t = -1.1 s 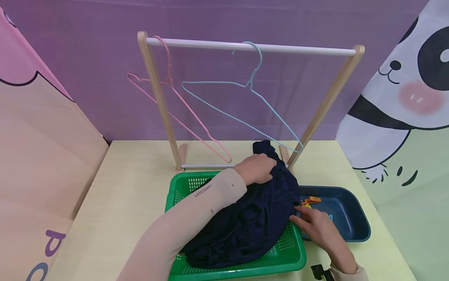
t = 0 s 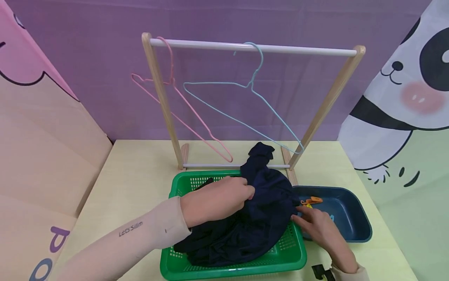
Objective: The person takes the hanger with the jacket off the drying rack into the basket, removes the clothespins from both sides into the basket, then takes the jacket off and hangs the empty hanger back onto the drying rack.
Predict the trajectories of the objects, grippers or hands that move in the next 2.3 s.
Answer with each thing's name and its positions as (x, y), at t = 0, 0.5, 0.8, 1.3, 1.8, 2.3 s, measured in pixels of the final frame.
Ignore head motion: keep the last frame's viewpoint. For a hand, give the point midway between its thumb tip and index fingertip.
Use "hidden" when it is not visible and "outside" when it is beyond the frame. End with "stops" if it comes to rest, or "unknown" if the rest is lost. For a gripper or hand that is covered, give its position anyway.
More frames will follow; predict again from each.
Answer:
navy blue jacket: (240, 220) (232, 217) (229, 218) (233, 217) stops
left hand: (240, 198) (198, 215) (198, 222) (203, 217) (219, 167) (234, 164)

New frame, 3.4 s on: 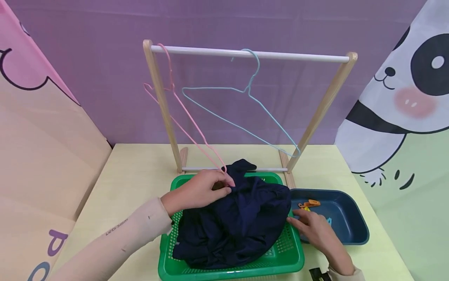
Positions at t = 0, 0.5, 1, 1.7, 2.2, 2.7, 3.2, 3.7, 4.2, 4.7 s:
left hand: (227, 189) (211, 252) (219, 225) (226, 215) (223, 179) (219, 173) (220, 172) (225, 197) (223, 233) (225, 236)

